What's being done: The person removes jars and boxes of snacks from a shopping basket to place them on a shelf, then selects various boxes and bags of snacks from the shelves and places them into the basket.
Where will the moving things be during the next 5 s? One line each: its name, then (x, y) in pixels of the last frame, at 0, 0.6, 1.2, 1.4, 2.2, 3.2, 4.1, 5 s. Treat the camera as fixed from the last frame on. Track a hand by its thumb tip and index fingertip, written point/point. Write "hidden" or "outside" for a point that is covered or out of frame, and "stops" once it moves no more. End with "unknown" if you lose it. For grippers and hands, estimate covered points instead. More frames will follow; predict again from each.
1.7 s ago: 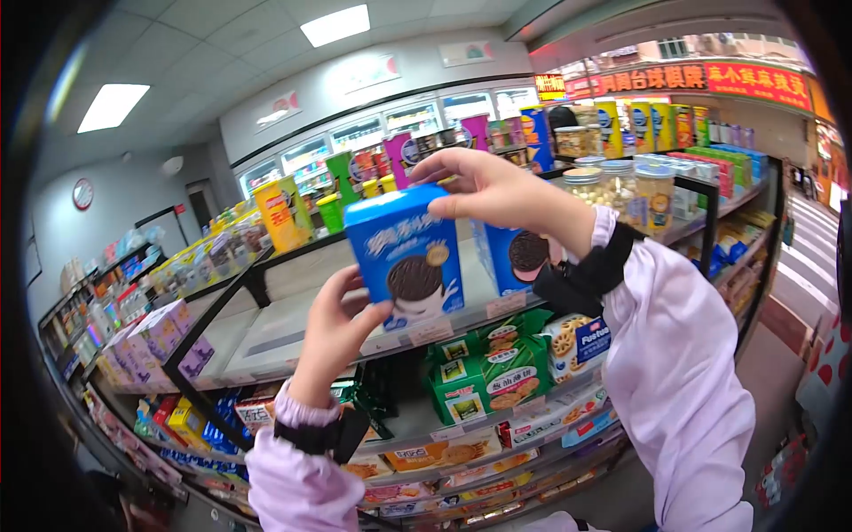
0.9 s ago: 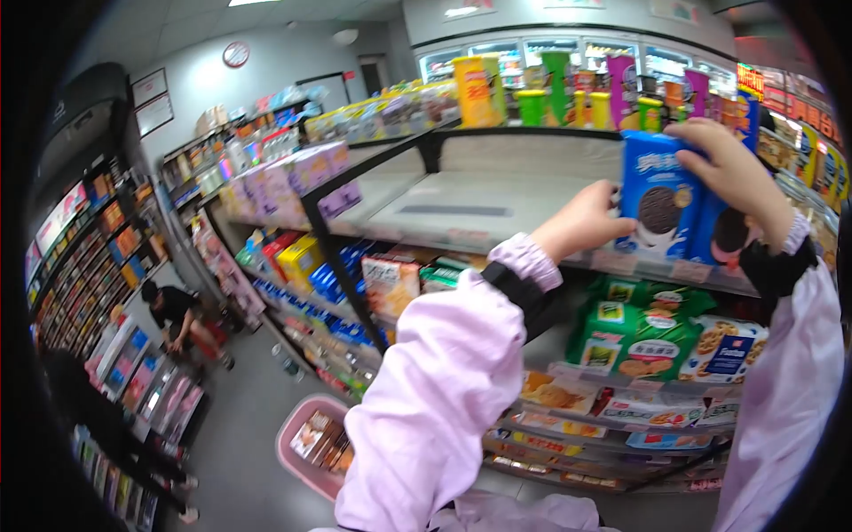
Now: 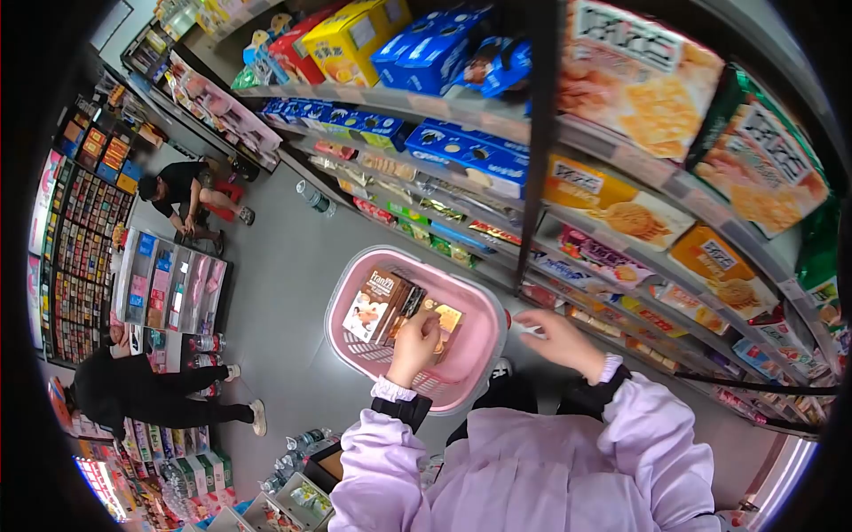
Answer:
brown and gold pastry boxes: (441, 327) (431, 328) (432, 330) (430, 329) (472, 329) hidden hidden hidden
left hand: (437, 328)/(437, 317) (414, 340)/(418, 345) (397, 330)/(419, 328) (393, 334)/(412, 329) (311, 396)/(357, 302) unknown
right hand: (523, 339)/(517, 319) (450, 317)/(456, 309) (430, 319)/(442, 311) (428, 321)/(445, 312) (562, 485)/(683, 353) unknown

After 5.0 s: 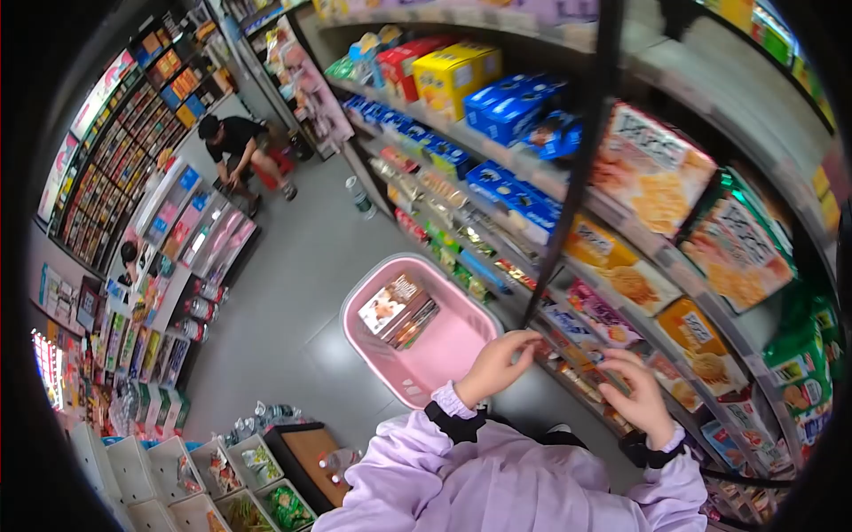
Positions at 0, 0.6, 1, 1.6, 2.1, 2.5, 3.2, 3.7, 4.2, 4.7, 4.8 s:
brown Franzzi coconut box: (390, 305) (392, 303) (390, 300) (440, 336) (658, 357) hidden hidden (799, 85) (802, 84) hidden hidden
left hand: (530, 352)/(538, 338) (376, 324)/(373, 320) (373, 314)/(373, 310) (396, 358)/(400, 341) (557, 367)/(581, 323) unknown
right hand: (604, 392)/(604, 370) (425, 315)/(429, 304) (410, 296)/(417, 288) (472, 331)/(482, 307) (735, 413)/(761, 340) unknown

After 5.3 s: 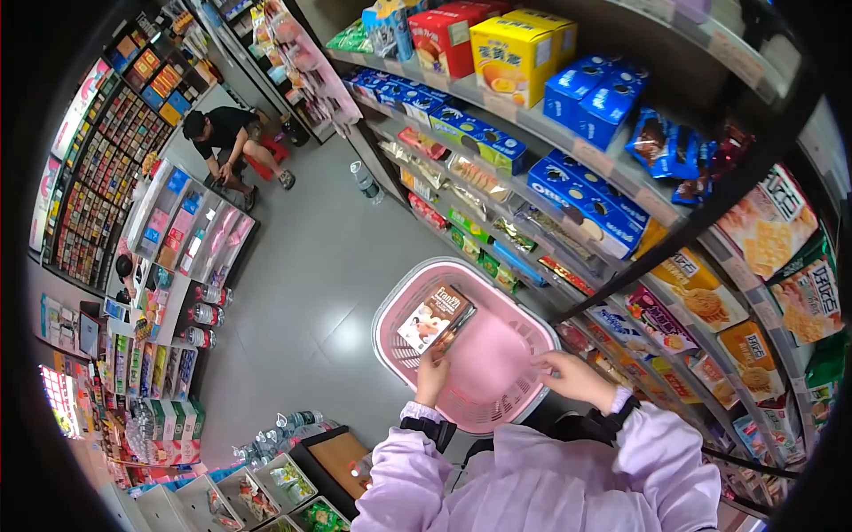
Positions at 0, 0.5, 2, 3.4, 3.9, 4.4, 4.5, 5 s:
brown Franzzi coconut box: (434, 319) (430, 313) (774, 451) hidden hidden hidden hidden hidden
left hand: (446, 360)/(442, 348) (421, 347)/(418, 343) (676, 451)/(703, 413) unknown
right hand: (541, 380)/(534, 363) (465, 320)/(469, 301) unknown

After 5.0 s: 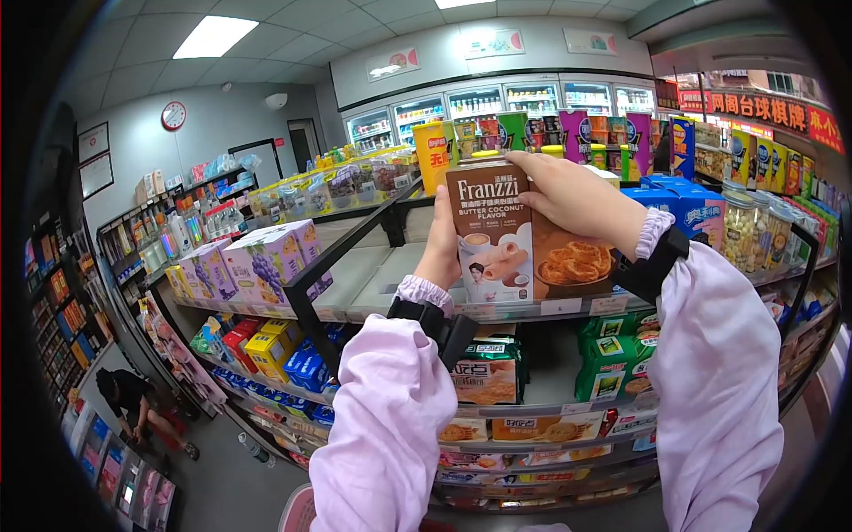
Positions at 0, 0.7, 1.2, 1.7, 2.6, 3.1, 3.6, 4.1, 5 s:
black Franzzi chocolate box: (331, 526) (331, 526) (331, 526) (331, 526) (327, 525) (320, 522) (346, 514) (374, 497) (377, 202)
left hand: (445, 184)/(486, 188) (451, 179)/(497, 185) (394, 413)/(423, 385) outside outside outside outside (367, 521)/(369, 510) (367, 275)/(351, 234)
right hand: (523, 194)/(515, 159) (536, 193)/(529, 148) (548, 452)/(534, 421) outside/(449, 526) (361, 521)/(354, 510) (341, 520)/(341, 508) (363, 512)/(366, 500) (385, 503)/(384, 482) (406, 126)/(376, 95)

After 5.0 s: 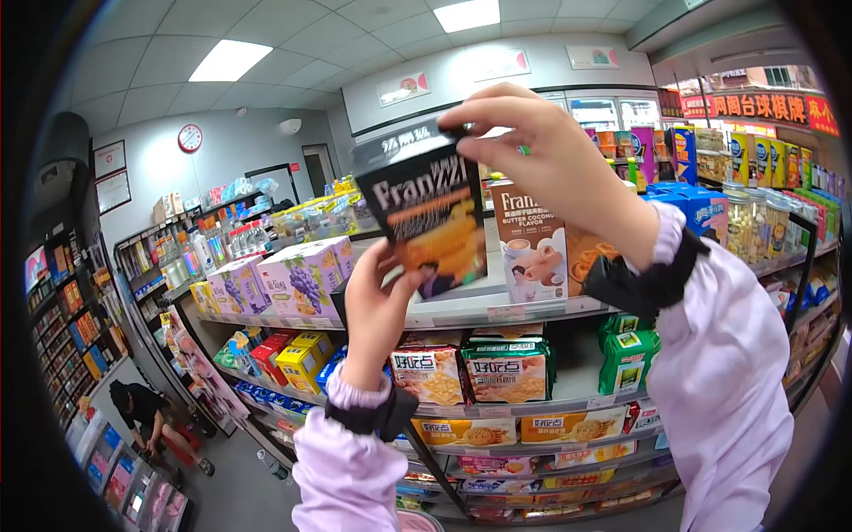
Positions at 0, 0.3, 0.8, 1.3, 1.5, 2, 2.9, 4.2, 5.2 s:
black Franzzi chocolate box: (426, 213) (450, 195) (477, 221) (482, 232) (483, 234) (481, 233) (478, 233) (479, 231) hidden
left hand: (418, 276)/(403, 241) (439, 231)/(428, 212) (463, 247)/(459, 237) (465, 258)/(459, 251) (464, 259)/(457, 250) (467, 248)/(454, 232) (467, 246)/(456, 229) (469, 247)/(454, 229) outside
right hand: (470, 147)/(445, 122) (477, 141)/(459, 122) (476, 175)/(488, 169) (457, 176)/(484, 180) (458, 176)/(480, 178) (459, 181)/(475, 172) (458, 185)/(481, 174) (454, 188)/(483, 178) (417, 525)/(410, 518)

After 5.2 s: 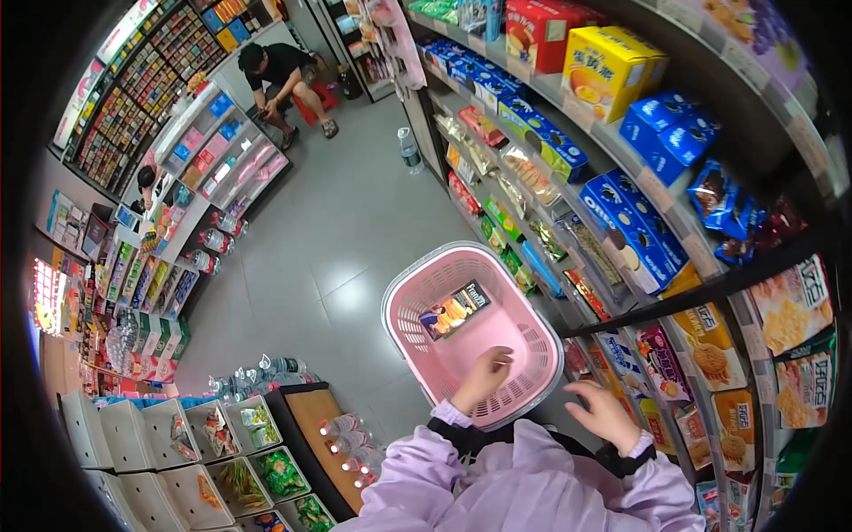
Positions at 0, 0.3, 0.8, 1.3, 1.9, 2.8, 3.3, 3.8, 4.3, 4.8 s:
black Franzzi chocolate box: (454, 310) (454, 310) (456, 305) (459, 308) (523, 342) hidden hidden hidden hidden hidden
left hand: (505, 366)/(508, 349) (446, 339)/(443, 335) (442, 328)/(439, 322) (442, 330)/(444, 330) (478, 351)/(472, 331) unknown
right hand: (573, 406)/(571, 386) (504, 351)/(502, 340) (481, 318)/(495, 295) (481, 316)/(488, 302) (552, 359)/(566, 329) unknown

